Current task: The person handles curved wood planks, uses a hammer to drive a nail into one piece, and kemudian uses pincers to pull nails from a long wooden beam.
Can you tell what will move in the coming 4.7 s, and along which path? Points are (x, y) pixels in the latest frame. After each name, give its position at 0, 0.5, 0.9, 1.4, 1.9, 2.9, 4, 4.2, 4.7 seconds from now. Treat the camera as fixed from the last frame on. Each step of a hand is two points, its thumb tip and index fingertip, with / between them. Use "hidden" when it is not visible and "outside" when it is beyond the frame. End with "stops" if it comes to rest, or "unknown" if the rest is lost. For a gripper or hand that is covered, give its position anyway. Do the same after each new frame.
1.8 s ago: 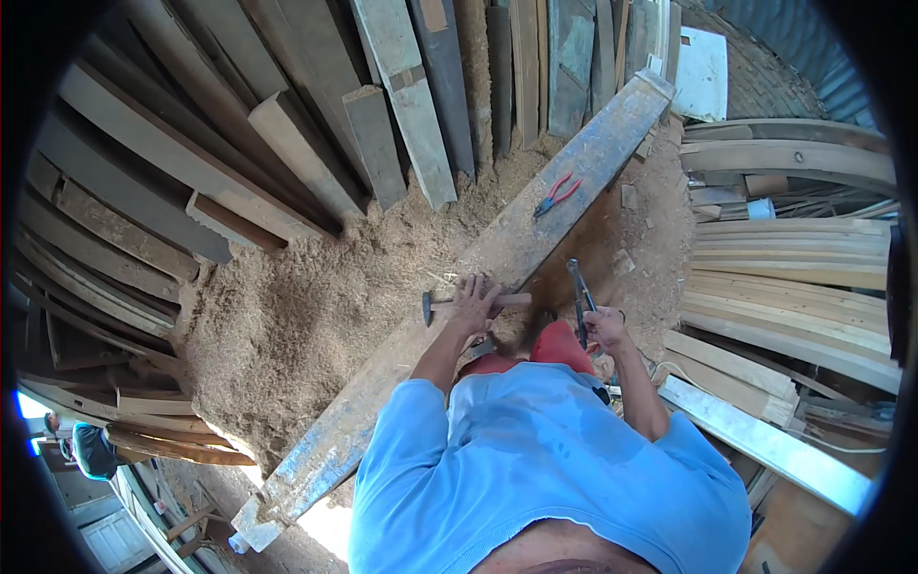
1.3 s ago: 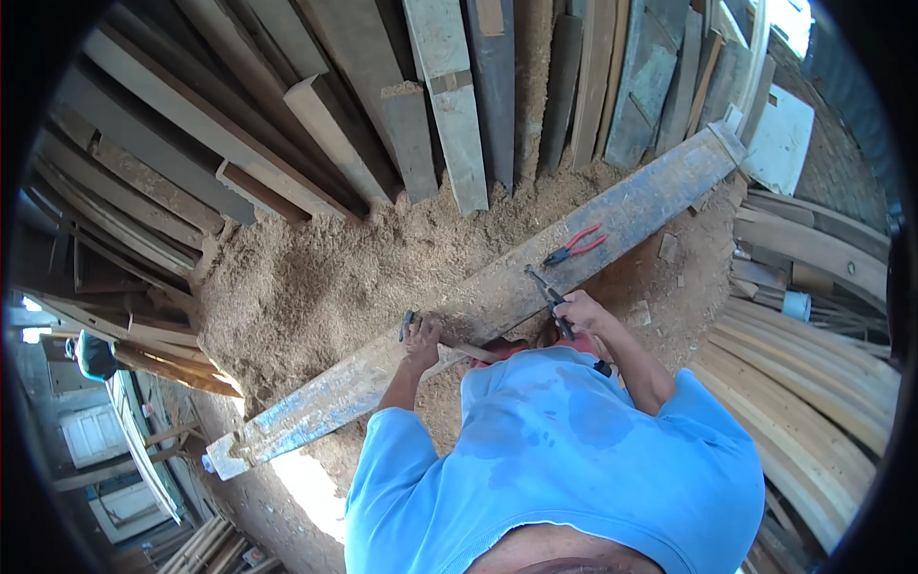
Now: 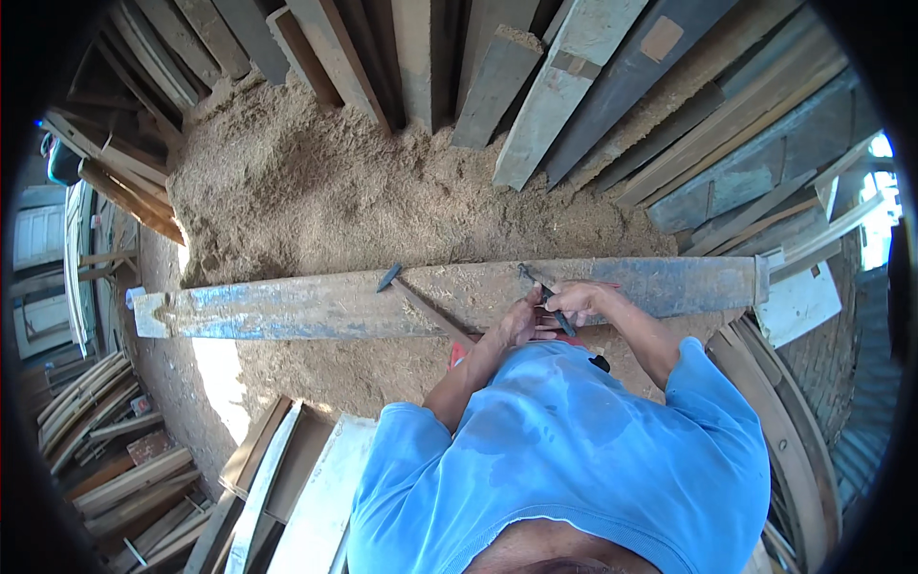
long black pincers: (546, 296) (545, 293) (545, 293) (531, 295) (525, 303) (542, 302) (539, 289) (536, 289) (536, 298)
left hand: (539, 287)/(556, 302) (544, 276)/(557, 288) (544, 272)/(558, 287) (558, 307)/(560, 321) (542, 319)/(532, 318) (535, 297)/(544, 305) (552, 286)/(549, 296) (553, 295)/(544, 306) (548, 298)/(541, 309)
right hand: (550, 308)/(552, 307) (544, 290)/(543, 304) (535, 299)/(539, 302) (536, 327)/(536, 334) (533, 339)/(528, 342) (542, 311)/(541, 312) (554, 317)/(559, 322) (545, 321)/(554, 325) (554, 332)/(550, 307)

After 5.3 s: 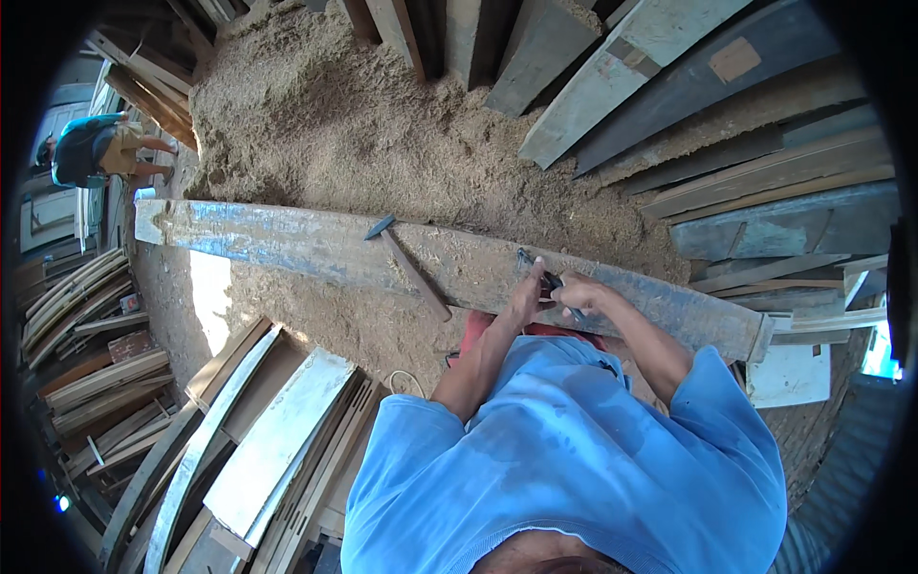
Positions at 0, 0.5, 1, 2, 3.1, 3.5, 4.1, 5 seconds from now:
wooden-handled hammer: (406, 264) (406, 264) (406, 264) (406, 264) (379, 262) (386, 255) stops
long black pincers: (548, 280) (550, 274) (539, 276) (541, 280) (523, 296) (518, 302) (511, 290) (498, 280)
left hand: (537, 258)/(553, 277) (543, 257)/(554, 269) (557, 281)/(556, 292) (551, 277)/(552, 292) (409, 286)/(408, 268) (465, 297)/(477, 265) (509, 274)/(503, 285) (505, 272)/(502, 283)
right hand: (555, 297)/(561, 300) (566, 295)/(569, 287) (551, 314)/(558, 320) (560, 319)/(561, 316) (522, 323)/(514, 315) (515, 331)/(510, 323) (513, 306)/(495, 309) (497, 284)/(482, 285)

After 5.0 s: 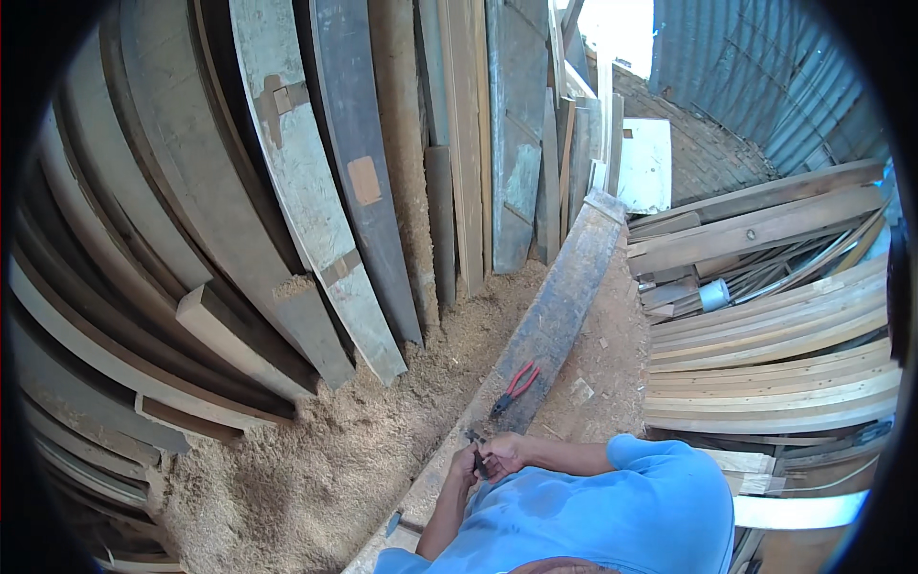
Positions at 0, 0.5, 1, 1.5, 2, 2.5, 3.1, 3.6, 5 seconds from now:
long black pincers: (478, 452) (480, 448) (481, 447) (491, 447) (486, 442) (499, 433) (512, 373) (513, 359) (504, 397)
red-handled pliers: (515, 389) (515, 389) (515, 389) (515, 389) (515, 389) (515, 389) (514, 390) (523, 399) (444, 502)
long wooden beam with worn blue paint: (453, 466) (453, 466) (453, 466) (453, 466) (441, 482) (449, 484) (466, 472) stops
left hand: (475, 442)/(483, 448) (477, 438)/(486, 441) (485, 441)/(489, 446) (485, 440)/(493, 448) (482, 436)/(490, 444) (497, 429)/(508, 434) (514, 405)/(498, 392) (522, 420)/(507, 413) (510, 467)/(493, 472)
right hand: (478, 456)/(474, 467) (472, 452)/(472, 462) (481, 459)/(481, 467) (496, 447)/(504, 440) (490, 441)/(489, 450) (509, 436)/(511, 440) (522, 376)/(523, 380) (525, 359)/(529, 363) (519, 389)/(522, 388)

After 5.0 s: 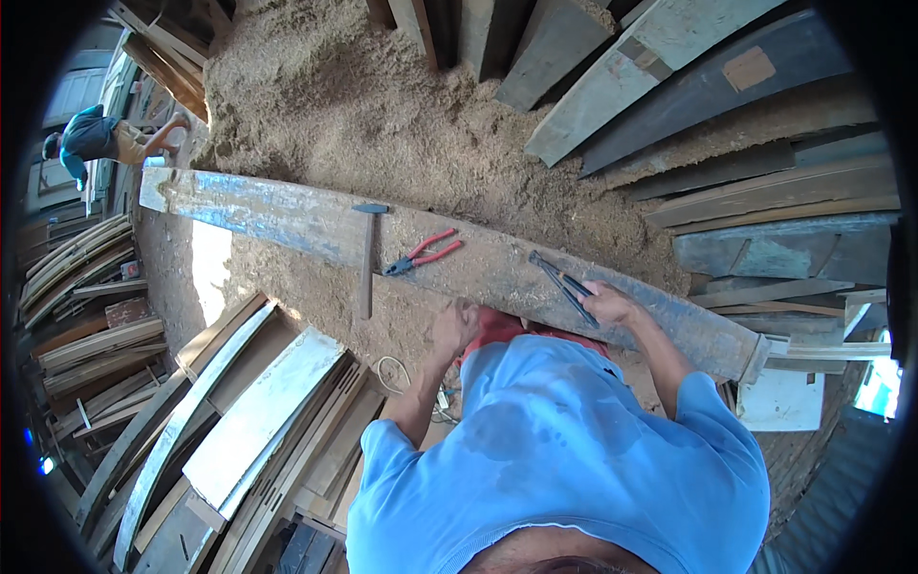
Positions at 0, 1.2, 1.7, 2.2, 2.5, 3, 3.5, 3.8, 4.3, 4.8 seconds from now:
long black pincers: (565, 286) (548, 271) (548, 279) (545, 280) (552, 270) (547, 256) (540, 258) (538, 263) (538, 273) (544, 261)
left hand: (484, 314)/(471, 297) (547, 269)/(557, 284) (569, 295)/(574, 302) (568, 283)/(564, 300) (554, 263)/(575, 270) (534, 245)/(568, 249) (579, 250)/(572, 245) (587, 270)/(583, 262) (588, 284)/(576, 266) (581, 240)/(577, 228)
right hand: (578, 301)/(579, 305) (561, 300)/(575, 305) (566, 313)/(567, 312) (571, 308)/(564, 294) (572, 297)/(572, 293) (565, 274)/(579, 275) (569, 293)/(564, 284) (573, 307)/(565, 298) (571, 315)/(567, 311) (573, 288)/(582, 278)

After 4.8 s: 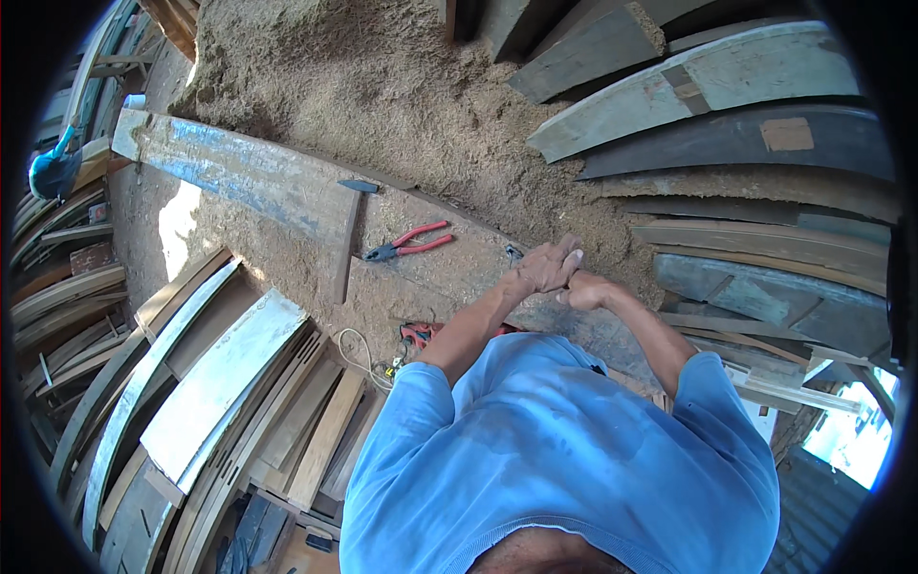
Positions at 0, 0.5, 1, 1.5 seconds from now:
left hand: (577, 255)/(574, 240) (532, 283)/(536, 258) (559, 304)/(573, 285) (560, 290)/(567, 276)
right hand: (559, 299)/(567, 290) (568, 283)/(575, 281) (568, 313)/(565, 307) (567, 309)/(558, 304)

